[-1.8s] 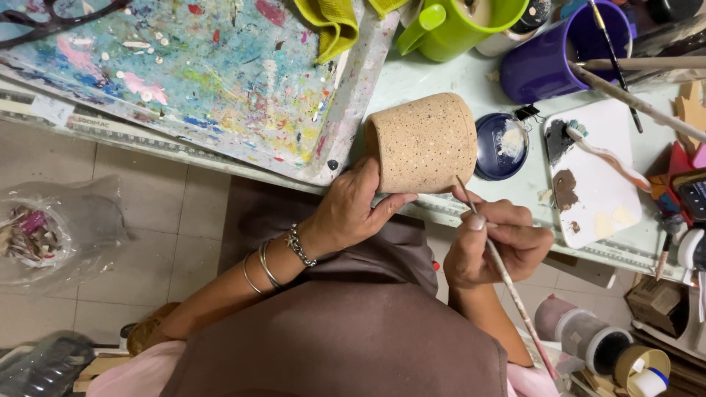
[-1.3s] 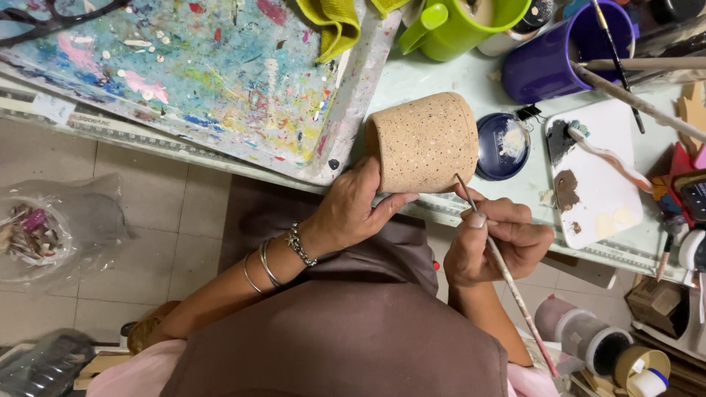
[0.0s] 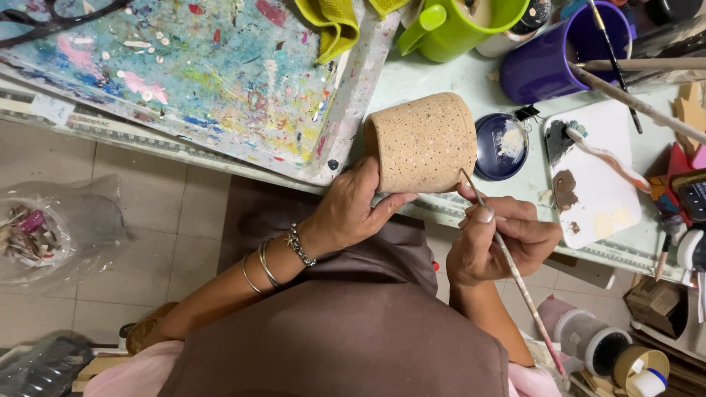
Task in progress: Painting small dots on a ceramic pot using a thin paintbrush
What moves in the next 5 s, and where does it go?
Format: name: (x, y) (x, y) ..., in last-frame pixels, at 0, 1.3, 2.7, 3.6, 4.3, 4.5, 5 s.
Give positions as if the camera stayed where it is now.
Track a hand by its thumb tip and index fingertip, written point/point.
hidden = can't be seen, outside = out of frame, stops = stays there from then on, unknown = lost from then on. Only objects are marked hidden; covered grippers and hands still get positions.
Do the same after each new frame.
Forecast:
speckled beige ceramic pot: (421, 143) (422, 145) (406, 138) (416, 140) (429, 149) stops
thin paintbrush with pink end: (514, 270) (507, 274) (593, 259) (612, 270) (500, 284) (481, 282) (472, 278)
left hand: (407, 194)/(383, 182) (408, 193)/(384, 181) (407, 186)/(377, 156) (411, 196)/(382, 161) (411, 200)/(386, 182) (405, 203)/(386, 184) (403, 203)/(386, 188)
right hand: (488, 209)/(503, 229) (476, 211)/(494, 231) (581, 218)/(582, 225) (618, 240)/(621, 229) (447, 222)/(470, 230) (432, 221)/(455, 226) (427, 215)/(448, 227)

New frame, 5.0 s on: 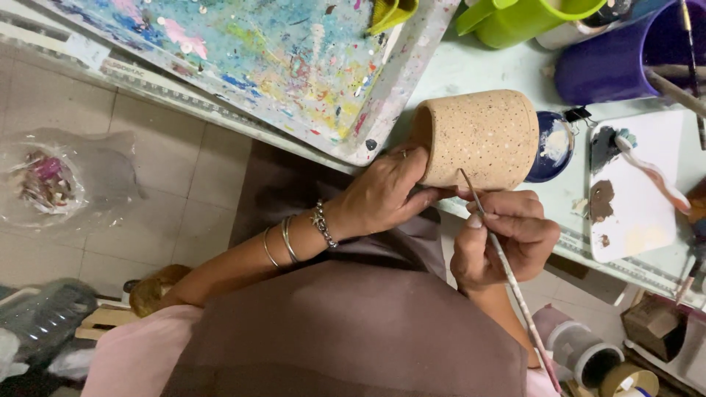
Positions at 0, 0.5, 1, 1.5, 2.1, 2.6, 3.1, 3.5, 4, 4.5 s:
thin paintbrush with pink end: (512, 281) (509, 279) (506, 283) (502, 281) (503, 282) (499, 278) (500, 279) (510, 283) (508, 281) (494, 284)
right hand: (471, 210)/(490, 226) (473, 210)/(490, 223) (464, 215)/(482, 229) (462, 213)/(481, 227) (462, 213)/(480, 227) (457, 210)/(473, 224) (456, 212)/(474, 225) (468, 213)/(484, 228) (470, 208)/(484, 227) (450, 211)/(466, 229)

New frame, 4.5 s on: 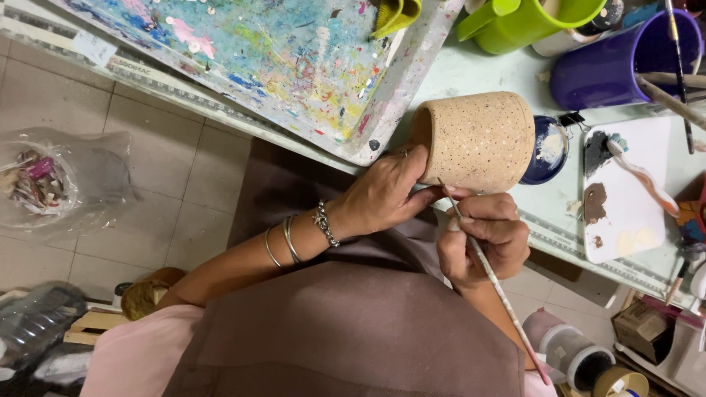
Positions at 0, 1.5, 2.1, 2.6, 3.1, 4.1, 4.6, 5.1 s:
thin paintbrush with pink end: (494, 280) (490, 278) (501, 279) (503, 279) (506, 277) (518, 281) (528, 278) (533, 282)
right hand: (452, 210)/(467, 227) (449, 209)/(462, 226) (462, 210)/(477, 227) (466, 209)/(481, 226) (473, 209)/(487, 223) (486, 210)/(498, 228) (501, 206)/(513, 226) (513, 213)/(522, 230)

